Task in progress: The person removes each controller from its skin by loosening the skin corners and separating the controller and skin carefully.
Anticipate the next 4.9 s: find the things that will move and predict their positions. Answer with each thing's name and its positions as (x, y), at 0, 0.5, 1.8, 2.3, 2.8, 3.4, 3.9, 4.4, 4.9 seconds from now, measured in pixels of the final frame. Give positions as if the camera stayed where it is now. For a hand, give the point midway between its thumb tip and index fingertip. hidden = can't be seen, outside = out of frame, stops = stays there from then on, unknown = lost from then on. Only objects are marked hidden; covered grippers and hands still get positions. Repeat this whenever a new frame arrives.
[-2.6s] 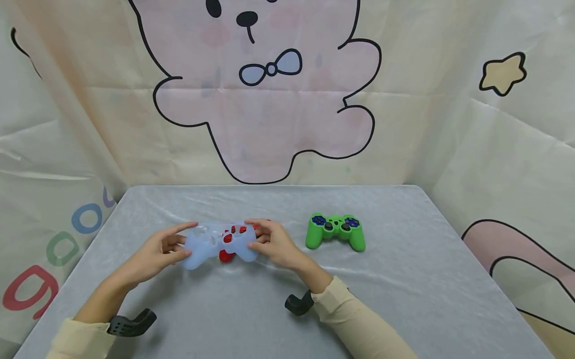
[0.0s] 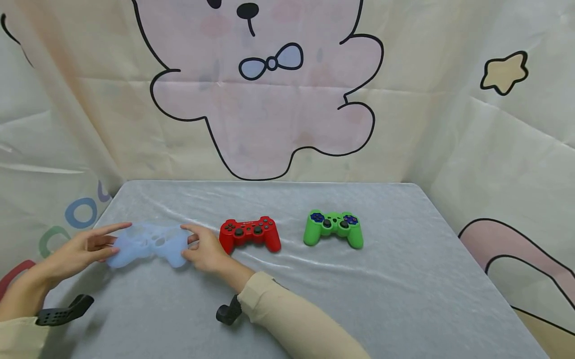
translucent light blue controller skin: (148, 242) (142, 242) (143, 251) (145, 258) stops
left hand: (126, 237) (121, 237) (125, 243) (116, 236) (126, 228) (141, 233) (162, 232) (187, 234) (204, 237)
right hand: (181, 241) (177, 241) (181, 245) (182, 237) (188, 231) (211, 231) (240, 229) (259, 226) (276, 226)

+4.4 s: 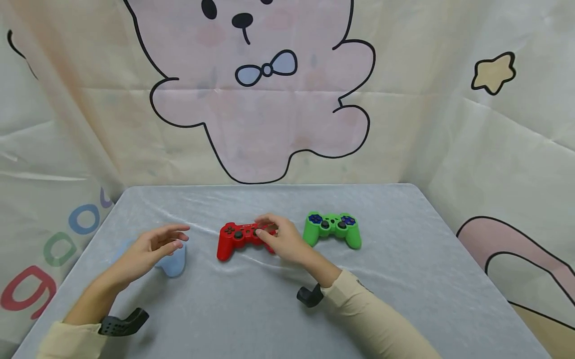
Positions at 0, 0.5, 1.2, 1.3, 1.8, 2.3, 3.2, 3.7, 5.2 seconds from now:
red game controller: (246, 235) (246, 235) (246, 235) (246, 236) (247, 235) (245, 233) (224, 241) (217, 243) (216, 245)
left hand: (187, 237) (204, 240) (222, 236) (223, 237) (225, 239) (222, 238) (203, 247) (197, 250) (195, 250)
right hand: (258, 228) (275, 228) (278, 230) (277, 230) (275, 232) (273, 231) (257, 241) (250, 243) (247, 244)

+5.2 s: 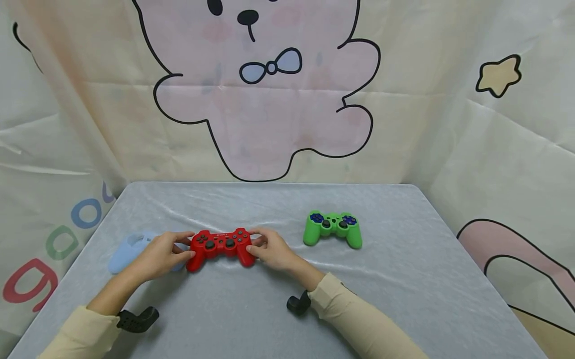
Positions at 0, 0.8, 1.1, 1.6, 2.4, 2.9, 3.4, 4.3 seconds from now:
left hand: (197, 246) (201, 235) (208, 232) (224, 229) (266, 226) (288, 226) (304, 226) (315, 225)
right hand: (249, 242) (260, 239) (263, 239) (276, 233) (316, 217) (340, 209) (358, 208) (359, 219)

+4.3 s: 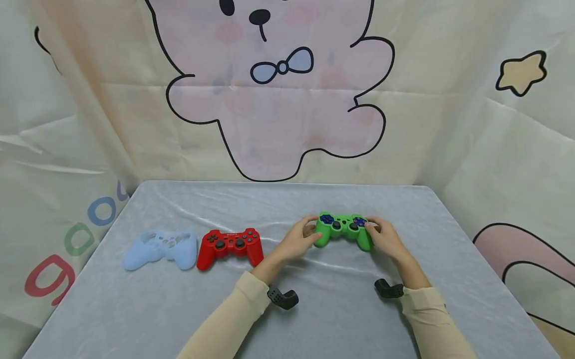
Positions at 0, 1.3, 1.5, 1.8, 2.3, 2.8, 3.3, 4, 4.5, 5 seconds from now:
dark blue controller in green skin: (343, 226) (345, 237) (346, 239) (346, 241) (345, 242) (345, 243) (343, 246) (341, 242) (342, 239) (341, 236)
left hand: (325, 226) (328, 230) (328, 231) (333, 227) (337, 232) (339, 236) (335, 243) (330, 238) (327, 242) (326, 236)
right hand: (370, 221) (368, 225) (367, 228) (368, 231) (367, 232) (366, 233) (366, 237) (364, 232) (365, 231) (365, 227)

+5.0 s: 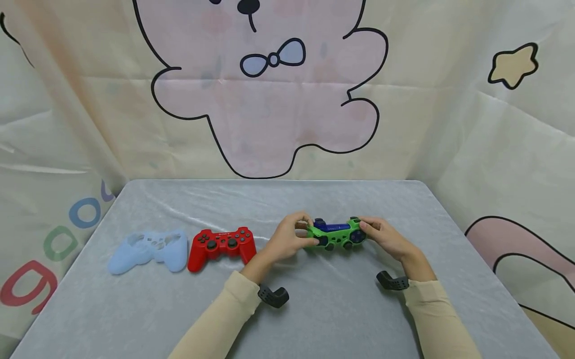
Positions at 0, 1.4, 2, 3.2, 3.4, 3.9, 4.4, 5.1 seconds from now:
dark blue controller in green skin: (337, 234) (337, 241) (337, 249) (330, 237) (329, 234) (327, 229) (326, 228) (324, 223)
left hand: (320, 233) (324, 233) (324, 238) (317, 229) (316, 227) (313, 224) (312, 221) (308, 217)
right hand: (360, 224) (355, 231) (360, 246) (360, 234) (357, 231) (357, 226) (355, 230) (348, 224)

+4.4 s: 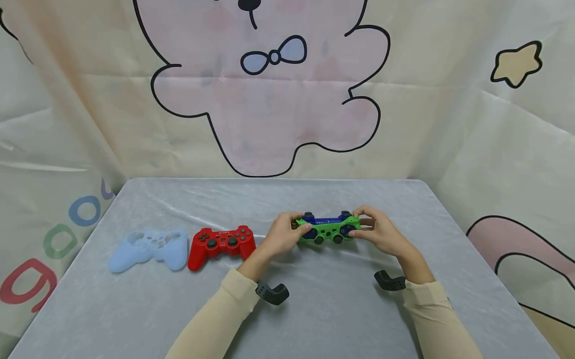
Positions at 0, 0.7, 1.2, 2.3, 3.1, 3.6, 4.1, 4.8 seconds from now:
left hand: (312, 220) (308, 216) (309, 216) (306, 230) (310, 229) (310, 232) (310, 236) (307, 227)
right hand: (356, 229) (349, 223) (350, 220) (349, 224) (347, 224) (346, 229) (341, 230) (347, 228)

